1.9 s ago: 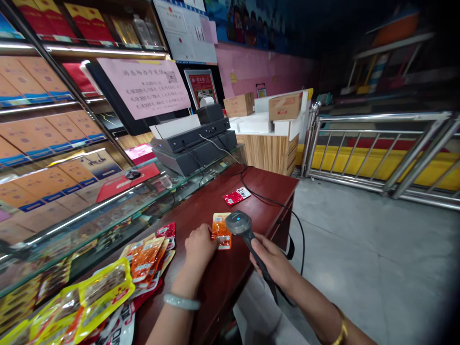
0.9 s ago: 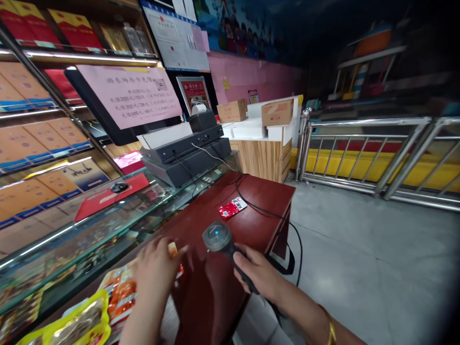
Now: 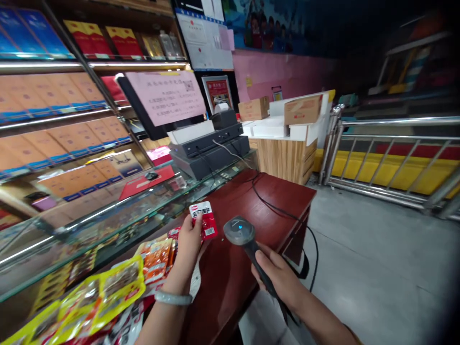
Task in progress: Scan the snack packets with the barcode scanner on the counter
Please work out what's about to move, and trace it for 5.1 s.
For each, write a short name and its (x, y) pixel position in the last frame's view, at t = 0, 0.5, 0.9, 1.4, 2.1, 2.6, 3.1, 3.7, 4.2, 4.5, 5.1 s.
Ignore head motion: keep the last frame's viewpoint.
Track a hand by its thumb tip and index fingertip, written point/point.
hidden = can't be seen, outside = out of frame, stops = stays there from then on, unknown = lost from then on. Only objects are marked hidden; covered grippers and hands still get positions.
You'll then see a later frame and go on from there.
gray barcode scanner: (250, 247) (198, 291) (205, 294) (219, 283) (231, 271) (231, 263) (235, 265) (187, 272) (190, 279) (187, 286) (203, 270)
orange snack packet: (194, 241) (194, 241) (194, 241) (194, 241) (201, 244) (202, 239) (212, 232) (212, 239) stops
red and white snack packet: (204, 220) (166, 245) (163, 247) (146, 258) (152, 259) (152, 259) (152, 259) (150, 266) (149, 263) (141, 256) (173, 280)
left hand: (201, 213)/(202, 215) (152, 244)/(164, 245) (146, 246)/(157, 252) (178, 244)/(169, 233) (198, 254)/(194, 249) (204, 247)/(200, 252) (217, 249)/(207, 229) (149, 266)/(138, 254) (147, 266)/(152, 263) (155, 244)/(159, 246) (187, 249)/(185, 234)
right hand: (255, 249)/(244, 248) (200, 298)/(196, 293) (206, 300)/(203, 291) (220, 289)/(218, 280) (235, 275)/(228, 270) (236, 268)/(228, 267) (238, 270)/(231, 272) (190, 271)/(197, 283) (193, 281)/(192, 287) (188, 291)/(188, 292) (208, 270)/(206, 285)

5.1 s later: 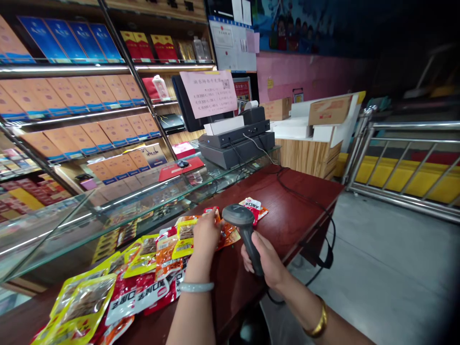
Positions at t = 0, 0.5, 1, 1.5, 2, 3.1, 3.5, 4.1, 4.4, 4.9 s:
orange snack packet: (227, 233) (227, 233) (227, 233) (227, 233) (216, 215) (244, 198) stops
orange snack packet: (213, 216) (217, 218) (219, 214) (213, 219) (213, 219) (213, 219) (218, 216) (224, 212) (231, 216) (229, 201)
red and white snack packet: hidden hidden hidden hidden hidden hidden (208, 214) (208, 214) (208, 214) (225, 225)
left hand: (223, 221)/(220, 210) (219, 222)/(211, 220) (222, 219)/(216, 213) (221, 239)/(212, 231) (221, 223)/(212, 219) (218, 228)/(204, 227) (214, 224)/(208, 223) (219, 221)/(214, 220) (231, 222)/(221, 207) (221, 227)/(217, 219)

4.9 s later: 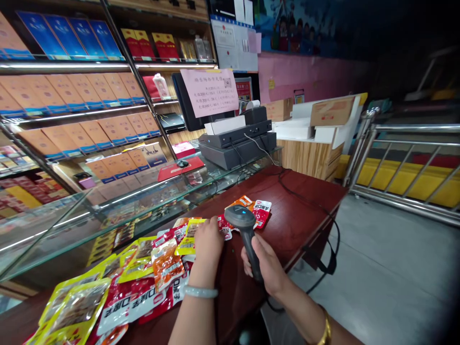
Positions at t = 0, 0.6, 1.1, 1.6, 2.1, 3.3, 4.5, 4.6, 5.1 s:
red and white snack packet: (225, 228) (229, 228) (224, 216) (232, 220) (280, 227) stops
yellow snack packet: (190, 237) (190, 237) (190, 237) (190, 237) (199, 228) (219, 212) (237, 207) stops
red and white snack packet: hidden hidden hidden hidden hidden hidden (226, 234) (221, 232) (220, 246)
left hand: (221, 230)/(217, 222) (226, 226)/(216, 227) (220, 221)/(214, 221) (233, 224)/(234, 218) (208, 231)/(195, 224) (226, 217)/(222, 213) (224, 233)/(223, 220) (219, 236)/(213, 222) (224, 229)/(213, 225)

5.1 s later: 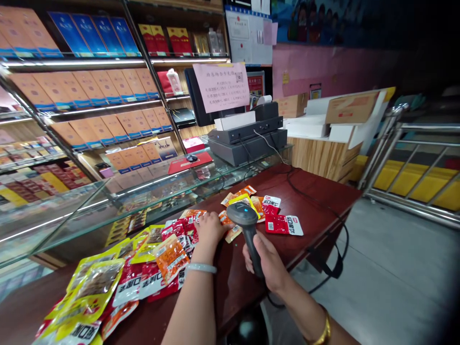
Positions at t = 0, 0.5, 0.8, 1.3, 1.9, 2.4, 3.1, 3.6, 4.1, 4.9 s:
red and white snack packet: (223, 239) (220, 255) (220, 255) (220, 255) (227, 236) (218, 220) (262, 230) stops
orange snack packet: (228, 224) (210, 209) (213, 210) (261, 182) stops
red and white snack packet: hidden hidden hidden hidden hidden hidden (194, 220) (211, 218) (208, 203) (268, 185)
left hand: (228, 223)/(218, 218) (214, 208)/(208, 209) (211, 208)/(207, 211) (224, 230)/(221, 217) (222, 228)/(219, 228) (213, 212)/(211, 214) (224, 209)/(213, 198) (213, 227)/(202, 225) (204, 203)/(207, 209) (212, 209)/(209, 203)
right hand: (254, 233)/(250, 247) (253, 235)/(249, 250) (254, 234)/(250, 249) (254, 234)/(248, 246) (254, 233)/(249, 246) (253, 236)/(249, 250) (252, 235)/(248, 250) (252, 236)/(248, 251) (249, 238)/(247, 252) (247, 239)/(245, 253)

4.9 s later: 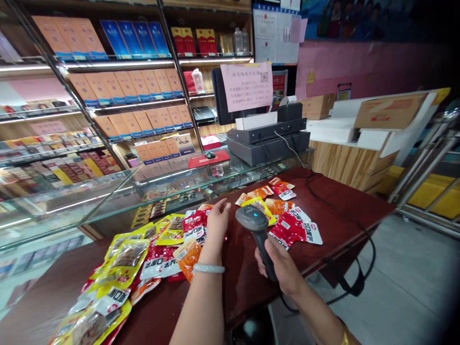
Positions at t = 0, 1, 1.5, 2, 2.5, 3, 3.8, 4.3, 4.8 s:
gray barcode scanner: (259, 236) (223, 234) (238, 222) (273, 228) (253, 255) (241, 266) (270, 247) (260, 249) (260, 254)
red and white snack packet: (194, 222) (194, 220) (212, 212) (277, 206) stops
orange snack packet: (188, 258) (188, 258) (188, 258) (188, 258) (188, 258) (198, 247) (245, 230) (295, 220) (295, 220)
red and white snack packet: hidden hidden hidden (215, 235) (215, 235) (215, 235) (215, 235) (219, 233) (228, 247)
left hand: (229, 205)/(226, 199) (193, 227)/(185, 228) (212, 220)/(208, 223) (253, 214)/(252, 201) (190, 276)/(174, 291) (195, 272)/(191, 284) (240, 241)/(238, 248) (232, 250)/(226, 231) (221, 258)/(223, 240)
right hand: (264, 238)/(261, 251) (227, 233)/(222, 244) (245, 222)/(240, 234) (278, 229)/(276, 246) (256, 255)/(250, 263) (245, 265)/(236, 272) (277, 247)/(271, 262) (266, 250)/(261, 261) (264, 254)/(254, 256)

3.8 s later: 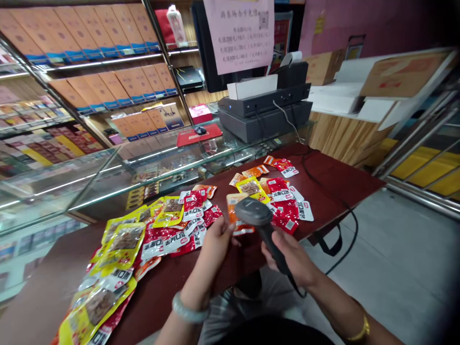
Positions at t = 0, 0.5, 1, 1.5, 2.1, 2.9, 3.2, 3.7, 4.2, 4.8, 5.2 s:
gray barcode scanner: (264, 229) (254, 230) (254, 235) (259, 239) (281, 223) (242, 248) (245, 253) (256, 251) (269, 250) (274, 239) (287, 210)
orange snack packet: (239, 213) (290, 200) stops
red and white snack packet: (212, 216) (214, 214) (223, 227) (221, 226) (261, 184) hidden hidden hidden hidden hidden hidden
red and white snack packet: hidden hidden hidden (185, 252) (185, 252) (193, 252) (204, 254) (217, 248) (224, 251) (231, 221) (272, 180)
left hand: (235, 222)/(233, 228) (227, 228)/(221, 212) (217, 237)/(219, 219) (220, 227)/(217, 225) (253, 187)/(252, 185) (210, 275)/(198, 250) (213, 272)/(212, 251) (212, 264)/(216, 256) (218, 253)/(212, 239) (228, 223)/(219, 224) (258, 195)/(252, 187)
right hand: (271, 230)/(264, 241) (260, 232)/(255, 239) (258, 236)/(248, 235) (264, 240)/(252, 237) (288, 225)/(279, 234) (245, 250)/(243, 259) (247, 255)/(244, 263) (259, 254)/(253, 260) (274, 253)/(262, 252) (281, 243)/(267, 243) (294, 212)/(288, 225)

